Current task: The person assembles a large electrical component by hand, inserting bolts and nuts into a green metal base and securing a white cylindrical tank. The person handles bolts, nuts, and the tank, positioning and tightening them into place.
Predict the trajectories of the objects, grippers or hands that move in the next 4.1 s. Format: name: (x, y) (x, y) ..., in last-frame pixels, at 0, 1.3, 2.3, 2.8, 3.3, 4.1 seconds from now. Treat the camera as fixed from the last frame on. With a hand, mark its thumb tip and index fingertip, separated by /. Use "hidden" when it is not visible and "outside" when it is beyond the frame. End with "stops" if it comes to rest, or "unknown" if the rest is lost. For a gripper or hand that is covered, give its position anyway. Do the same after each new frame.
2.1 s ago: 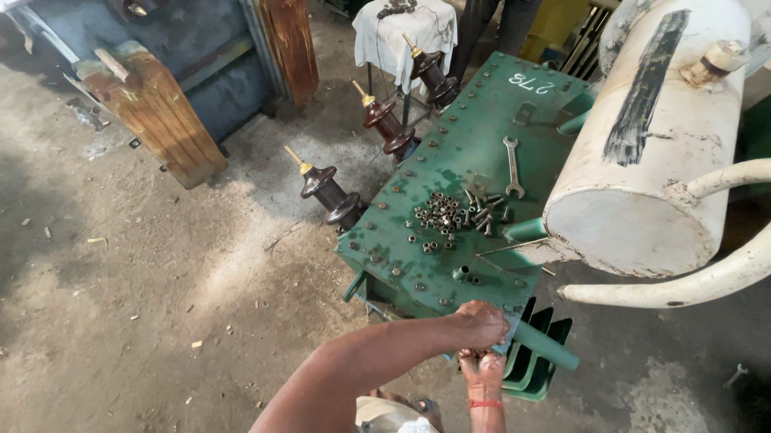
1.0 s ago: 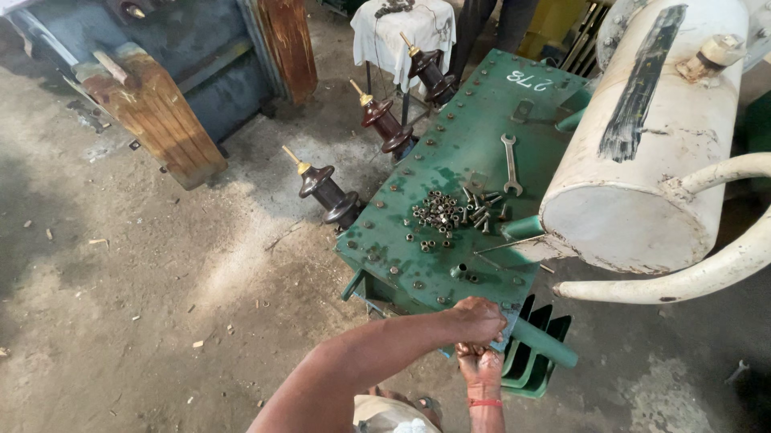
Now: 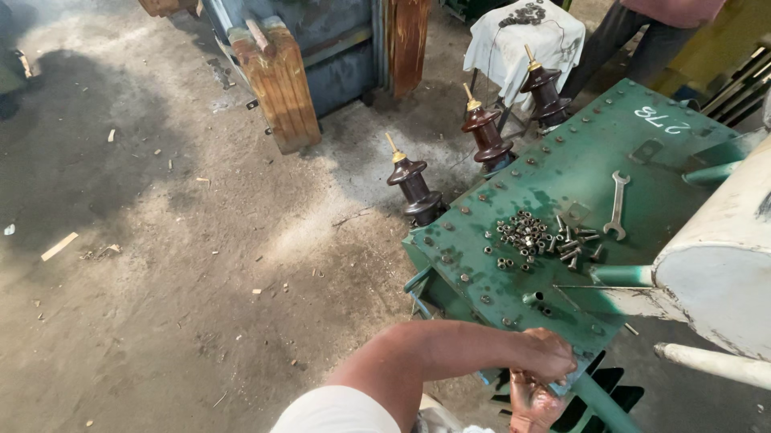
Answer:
handful of metal nuts and bolts: hidden hidden (576, 411) (585, 381) (584, 386) (581, 367)
left hand: (556, 384)/(556, 375) (565, 402)/(564, 389) (593, 392)/(598, 377) (633, 363)/(616, 347) (633, 368)/(623, 364) (628, 352)/(615, 347)
right hand: (562, 375)/(559, 361) (543, 328)/(534, 319) (591, 405)/(587, 396) (590, 363)/(585, 359) (581, 365)/(581, 362) (579, 345)/(577, 346)

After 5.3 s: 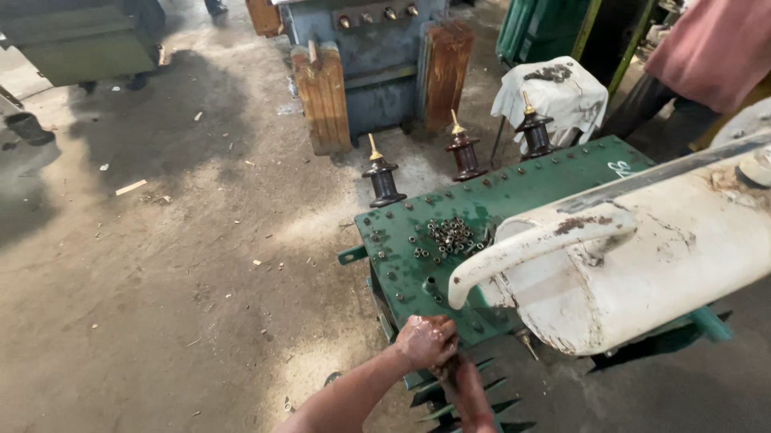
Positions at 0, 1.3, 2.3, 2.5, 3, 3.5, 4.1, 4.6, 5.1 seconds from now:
handful of metal nuts and bolts: hidden hidden hidden hidden (441, 387) (460, 395) (470, 379) (507, 393) (477, 373)
left hand: (455, 341)/(447, 335) (450, 348)/(443, 339) (453, 352)/(446, 344) (454, 343)/(446, 337) (455, 349)/(450, 342) (445, 342)/(439, 351) (458, 356)/(457, 364) (472, 336)/(467, 328) (482, 341)/(475, 330)
right hand: (456, 348)/(446, 349) (449, 351)/(442, 350) (452, 354)/(447, 358) (453, 355)/(443, 348) (451, 364)/(444, 358) (462, 376)/(456, 375) (476, 366)/(470, 367) (519, 373)/(511, 372) (480, 346)/(475, 338)

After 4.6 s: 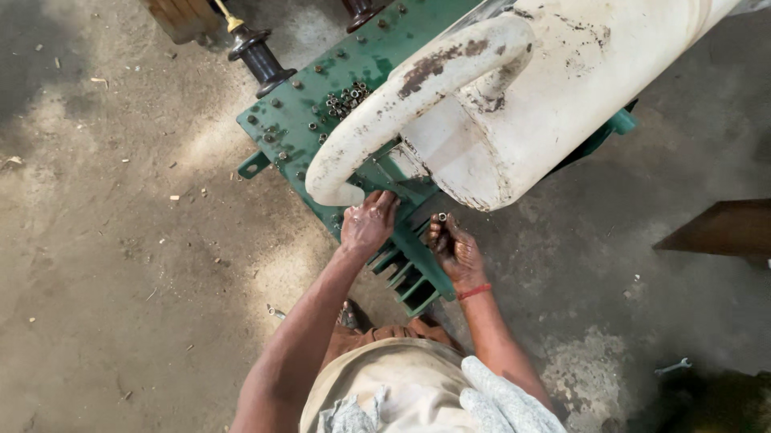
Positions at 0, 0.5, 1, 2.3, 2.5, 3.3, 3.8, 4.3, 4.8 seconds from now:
handful of metal nuts and bolts: (443, 241) (415, 229) hidden hidden hidden hidden hidden hidden hidden
right hand: (451, 220)/(444, 221) (413, 204)/(406, 198) (410, 203)/(404, 198) (407, 202)/(400, 199) (410, 203)/(404, 199) (409, 211)/(403, 199) (410, 208)/(404, 200) stops

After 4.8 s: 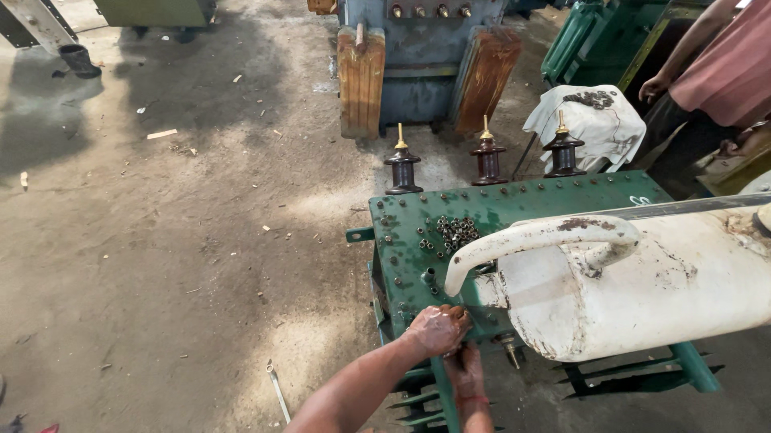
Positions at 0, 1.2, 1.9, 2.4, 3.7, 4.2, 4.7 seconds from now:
handful of metal nuts and bolts: hidden hidden hidden hidden (471, 363) (489, 388) hidden
left hand: (464, 331)/(463, 321) (464, 325)/(462, 314) (468, 322)/(466, 318) (468, 322)/(465, 317) (472, 323)/(465, 330) (470, 361)/(471, 369) (483, 353)/(477, 357)
right hand: (470, 330)/(463, 323) (464, 326)/(458, 319) (464, 325)/(455, 312) (467, 330)/(458, 318) (478, 346)/(467, 352) (489, 389)/(491, 374) (491, 380)/(493, 372)

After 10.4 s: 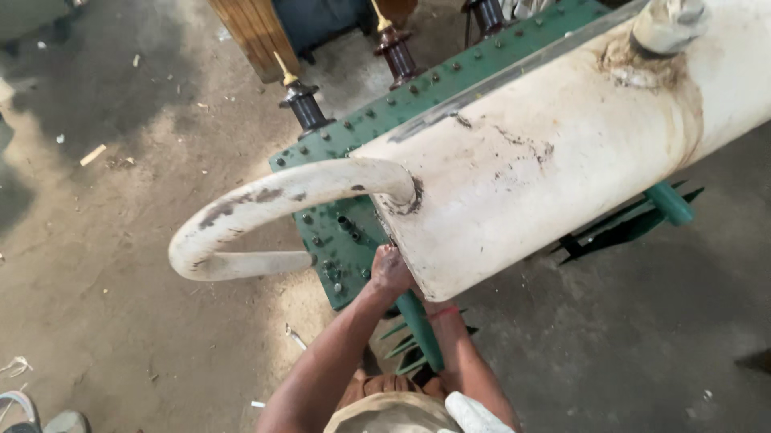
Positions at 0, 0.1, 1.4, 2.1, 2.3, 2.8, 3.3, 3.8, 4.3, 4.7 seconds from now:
left hand: (421, 266)/(421, 260) (420, 261)/(423, 252) (441, 240)/(448, 228) (421, 228)/(439, 214) (420, 230)/(439, 215) (423, 225)/(448, 211) (412, 234)/(434, 216) (411, 235)/(427, 214) (439, 250)/(436, 225) unknown
right hand: (439, 252)/(423, 240) (434, 251)/(420, 240) (475, 237)/(456, 225) (475, 228)/(462, 209) (464, 228)/(457, 209) (457, 236)/(451, 212) (454, 236)/(447, 217) (462, 236)/(445, 227) (468, 233)/(447, 225) (464, 240)/(449, 226)

